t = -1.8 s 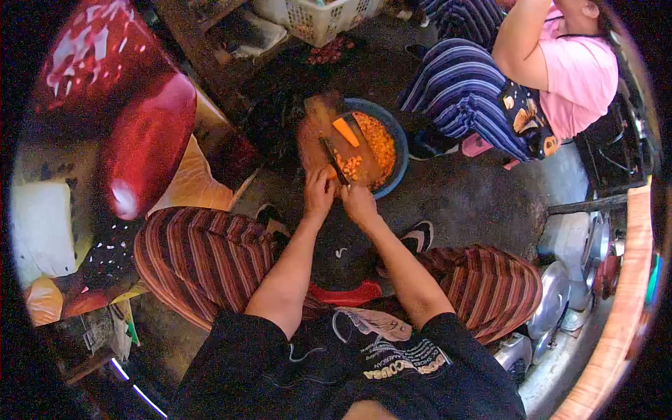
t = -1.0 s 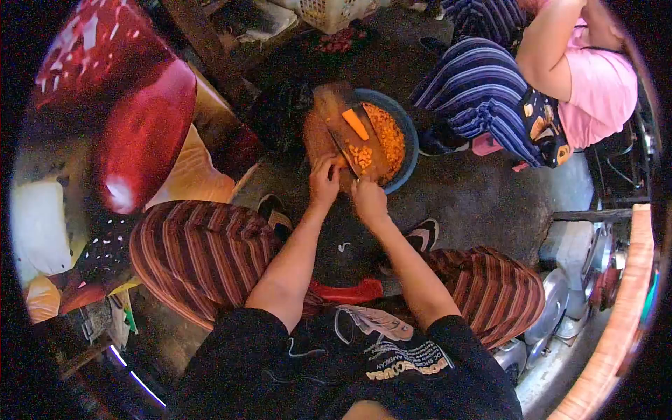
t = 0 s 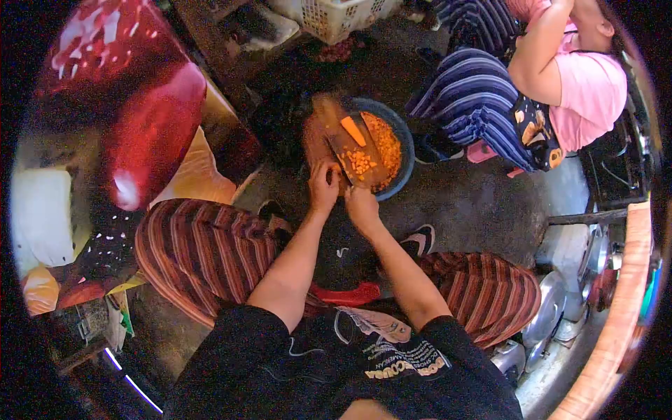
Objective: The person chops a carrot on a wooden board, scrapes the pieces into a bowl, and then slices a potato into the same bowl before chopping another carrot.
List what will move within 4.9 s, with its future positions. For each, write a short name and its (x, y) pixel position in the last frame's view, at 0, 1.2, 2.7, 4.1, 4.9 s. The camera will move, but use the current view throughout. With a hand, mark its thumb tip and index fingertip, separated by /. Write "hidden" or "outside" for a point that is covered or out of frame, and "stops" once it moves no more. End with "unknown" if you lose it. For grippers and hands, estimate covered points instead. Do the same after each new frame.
kitchen knife: (339, 163) (337, 166) (386, 151) (420, 174) (362, 163)
long carrot piece: (353, 131) (353, 131) (353, 131) (353, 131) (353, 157)
left hand: (333, 169)/(331, 163) (333, 169)/(331, 168) (369, 165)/(366, 147) (376, 134)/(378, 131) (349, 169)/(353, 150)
right hand: (348, 190)/(356, 193) (348, 189)/(357, 188) (392, 176)/(392, 180) (419, 179)/(426, 182) (368, 187)/(373, 188)

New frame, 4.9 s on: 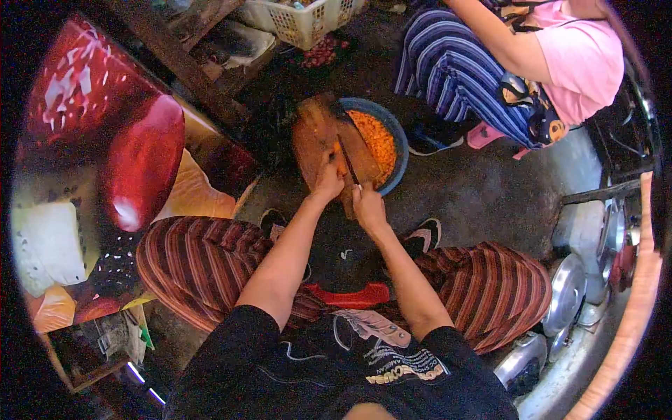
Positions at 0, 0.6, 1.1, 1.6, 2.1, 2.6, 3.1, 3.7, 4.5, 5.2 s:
kitchen knife: (349, 163) (340, 160) (337, 160) (336, 158) (338, 156) (332, 160) (332, 163) (365, 147) (359, 149) (353, 148)
left hand: (339, 171)/(340, 151) (335, 170)/(338, 156) (334, 170)/(335, 155) (332, 174)/(335, 162) (335, 174)/(336, 163) (334, 175)/(336, 164) (332, 171)/(335, 163) (342, 171)/(337, 159) (333, 177)/(331, 168) (329, 176)/(330, 169)
right hand: (356, 186)/(363, 187) (343, 182)/(351, 192) (340, 184)/(351, 192) (341, 185)/(351, 172) (345, 178)/(357, 174) (339, 182)/(345, 189) (333, 185)/(343, 188) (371, 170)/(378, 176) (365, 177)/(375, 182) (360, 174)/(369, 182)

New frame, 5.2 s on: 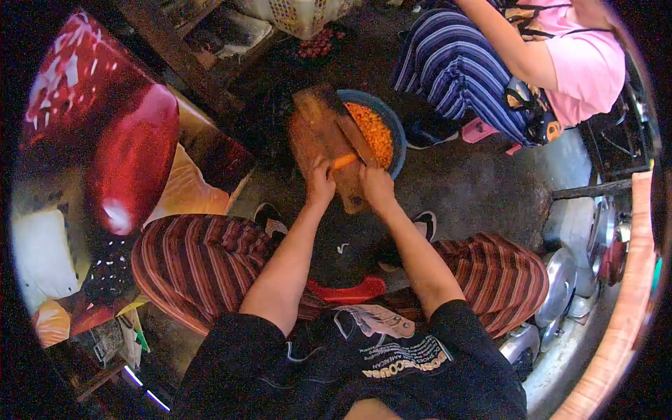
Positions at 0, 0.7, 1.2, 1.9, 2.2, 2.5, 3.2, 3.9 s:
kitchen knife: (354, 142) (346, 147) (344, 146) (341, 150) (342, 148) (338, 144) (333, 146) (333, 159)
right hand: (361, 169)/(370, 176) (357, 168)/(367, 177) (356, 165)/(365, 175) (353, 168)/(360, 171) (352, 171)/(361, 178) (348, 169)/(358, 176) (344, 169)/(352, 175) (345, 178)/(354, 187)

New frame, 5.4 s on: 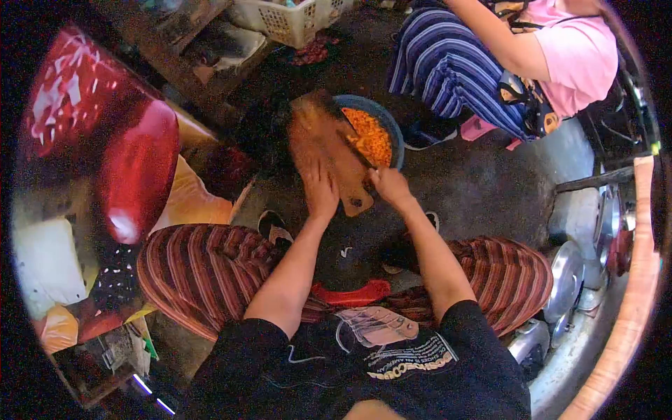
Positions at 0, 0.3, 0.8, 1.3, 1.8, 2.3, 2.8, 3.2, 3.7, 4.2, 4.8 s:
kitchen knife: (360, 152) (373, 152) (389, 153) (364, 146) (374, 152) (372, 144) (384, 117) (386, 122) (387, 121) (389, 126) (391, 133)
wooden cutting board: (327, 149) (327, 149) (327, 149) (327, 149) (329, 153) (339, 131) (353, 106) (349, 117) (352, 114) (350, 114) (349, 122)
peeled yellow potato: hidden hidden hidden hidden hidden hidden (373, 157) (353, 167) (333, 176) (344, 182) (327, 146)
left hand: (330, 178)/(320, 159) (344, 183)/(336, 165) (378, 149)/(381, 139) (348, 124)/(344, 123) (308, 177)/(295, 176) (328, 135)/(334, 132) (380, 141)/(379, 132) (355, 134)/(350, 125) (347, 172)/(335, 160) (344, 185)/(336, 167) (322, 139)/(320, 141)
right hand: (369, 173)/(378, 177) (379, 166)/(388, 163) (395, 170)/(405, 160) (383, 170)/(388, 172) (384, 179)/(392, 184) (380, 183)/(393, 177) (393, 152)/(399, 155) (396, 157)/(401, 155) (396, 159)/(402, 157) (396, 162)/(402, 162) (398, 171)/(403, 164)

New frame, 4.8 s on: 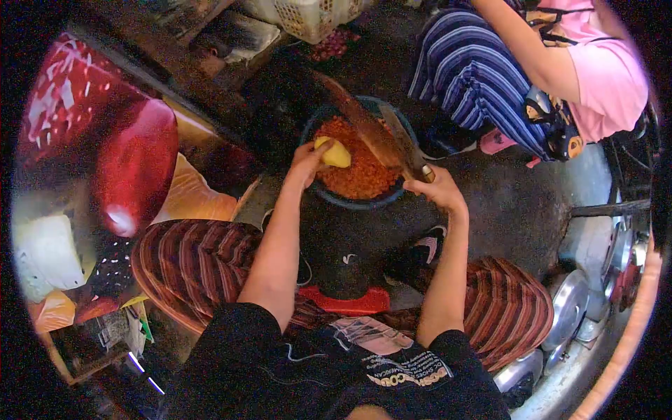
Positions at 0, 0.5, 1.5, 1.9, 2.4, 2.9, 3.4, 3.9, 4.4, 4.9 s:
kitchen knife: (405, 143) (362, 173) (350, 166) (343, 169) (337, 157) (342, 168) (349, 162) (371, 170) (359, 180) (358, 181)
wooden cutting board: (362, 126) (347, 152) (341, 150) stops
peeled yellow potato: (334, 152) (313, 131) (335, 158) (333, 159) (338, 157) (336, 158) (344, 154) (344, 152) (344, 157) (343, 157)
left hand: (332, 142)/(330, 143) (327, 131)/(311, 123) (338, 156)/(329, 156) (338, 156)/(327, 156) (336, 153)/(328, 155) (336, 156)/(327, 155) (332, 146)/(315, 140) (352, 154)/(342, 139) (348, 154)/(338, 139) (347, 155)/(336, 142)
right hand: (408, 185)/(415, 177) (362, 214)/(386, 193) (354, 197)/(367, 199) (347, 199)/(362, 202) (348, 193)/(351, 186) (347, 194)/(357, 193) (352, 192)/(364, 194) (375, 203)/(386, 206) (361, 208)/(374, 209) (362, 207)/(373, 209)

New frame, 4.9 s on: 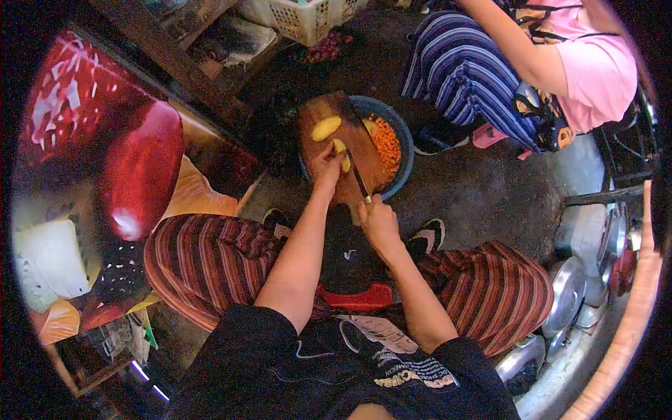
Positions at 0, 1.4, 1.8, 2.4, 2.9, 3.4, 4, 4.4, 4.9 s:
kitchen knife: (358, 177) (351, 170) (349, 174) (399, 190) (362, 181) (362, 178) (362, 180) (360, 184) (357, 186)
peeled yellow potato: (342, 155) (342, 155) (346, 155) (344, 160) (343, 165) (352, 171) stops
left hand: (346, 153)/(334, 141) (341, 153)/(336, 144) (340, 156)/(335, 141) (356, 146)/(348, 134) (346, 173)/(334, 147) (355, 186)/(346, 152) (348, 183)/(349, 158) stops
right hand: (363, 202)/(373, 204) (356, 194)/(366, 197) (351, 201)/(360, 201) (411, 217)/(414, 230) (367, 210)/(381, 207) (368, 209)/(381, 206) (366, 209)/(379, 209) (364, 211)/(378, 210) (360, 209)/(370, 209)

